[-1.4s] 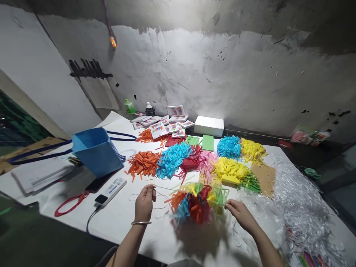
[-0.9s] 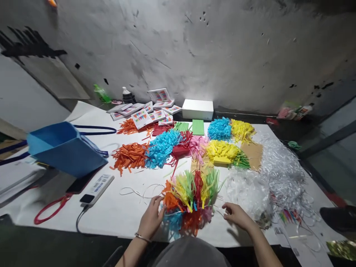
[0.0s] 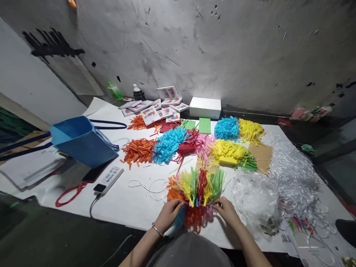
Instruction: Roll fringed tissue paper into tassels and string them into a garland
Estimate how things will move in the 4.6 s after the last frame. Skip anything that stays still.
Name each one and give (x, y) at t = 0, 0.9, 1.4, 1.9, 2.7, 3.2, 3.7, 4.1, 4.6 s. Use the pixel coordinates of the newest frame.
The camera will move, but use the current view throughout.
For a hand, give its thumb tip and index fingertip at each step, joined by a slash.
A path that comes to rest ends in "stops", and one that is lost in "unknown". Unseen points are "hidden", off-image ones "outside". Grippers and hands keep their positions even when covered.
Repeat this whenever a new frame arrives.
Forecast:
multicolored tissue tassel garland: (195, 197) (193, 208) (194, 193) (198, 195) (203, 222) (189, 215) (152, 197) (181, 215) (183, 223)
left hand: (185, 203)/(185, 208) (180, 190)/(180, 193) (198, 204)/(201, 203) (199, 217)/(203, 217) (212, 203)/(212, 201) (189, 188)/(187, 193) (170, 178)/(167, 185) (190, 193)/(189, 197) (192, 206)/(198, 196)
right hand: (215, 205)/(213, 205) (217, 193)/(218, 196) (199, 197)/(200, 206) unknown

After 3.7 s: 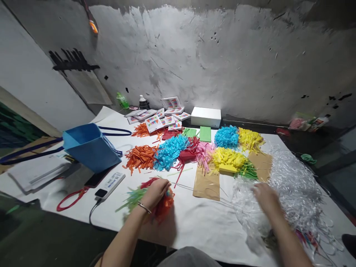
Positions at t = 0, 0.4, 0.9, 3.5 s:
multicolored tissue tassel garland: (153, 202) (181, 220) (182, 227) (194, 211)
left hand: (171, 183)/(168, 191) (190, 199)/(188, 203) (192, 211)/(197, 201) (194, 208)/(200, 197)
right hand: (240, 189)/(239, 186) (190, 198)/(189, 207) (190, 217)/(192, 206) (200, 205)/(197, 207)

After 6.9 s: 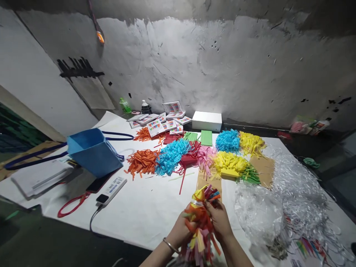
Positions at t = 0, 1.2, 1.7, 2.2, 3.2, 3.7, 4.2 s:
multicolored tissue tassel garland: (199, 224) hidden hidden (174, 213) stops
printed cardboard garland box with hang tab: (308, 251) (338, 262) outside (261, 233) (216, 235) (220, 232) (225, 230)
right hand: (207, 202)/(204, 198) (312, 266)/(302, 252) outside (267, 208)/(284, 189) (243, 212)/(240, 209) (229, 209)/(225, 199) (228, 208)/(223, 203)

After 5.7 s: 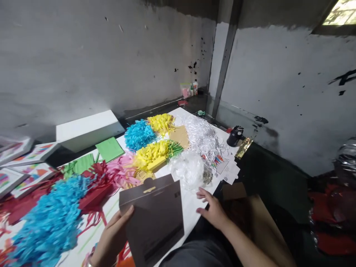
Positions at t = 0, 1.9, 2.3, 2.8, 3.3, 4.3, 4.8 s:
printed cardboard garland box with hang tab: hidden (133, 236) (126, 249) outside outside (133, 245) (144, 214)

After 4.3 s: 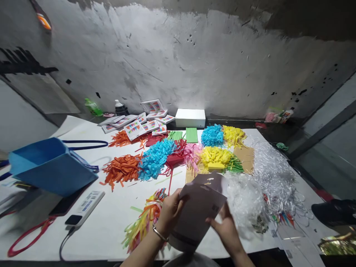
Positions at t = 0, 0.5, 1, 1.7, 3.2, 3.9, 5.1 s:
printed cardboard garland box with hang tab: (197, 214) (209, 199) (204, 214) (201, 220) (205, 224) (201, 227) (198, 221)
left hand: (186, 197)/(189, 196) (190, 200)/(194, 196) (189, 195)/(194, 189) (180, 203)/(178, 199) (184, 203)/(184, 199) (177, 207)/(181, 214) (180, 197)/(187, 190)
right hand: (211, 213)/(218, 197) (217, 201)/(215, 196) (217, 202)/(215, 200) (224, 209)/(224, 206) (229, 209)/(228, 206) (224, 210)/(222, 205) (224, 201)/(216, 193)

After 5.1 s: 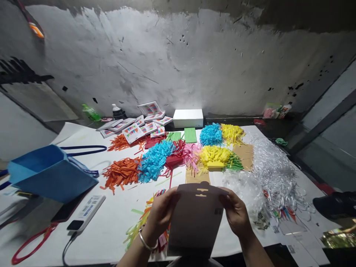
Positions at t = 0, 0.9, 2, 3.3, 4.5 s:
printed cardboard garland box with hang tab: (195, 220) (192, 224) (191, 222) (165, 213) hidden
left hand: (177, 197)/(184, 190) (186, 201)/(192, 197) (190, 196)/(197, 188) (164, 173)/(162, 185) unknown
right hand: (221, 199)/(213, 192) (206, 200)/(199, 190) (206, 194)/(208, 197) (212, 190)/(209, 188) (200, 186)/(199, 183)

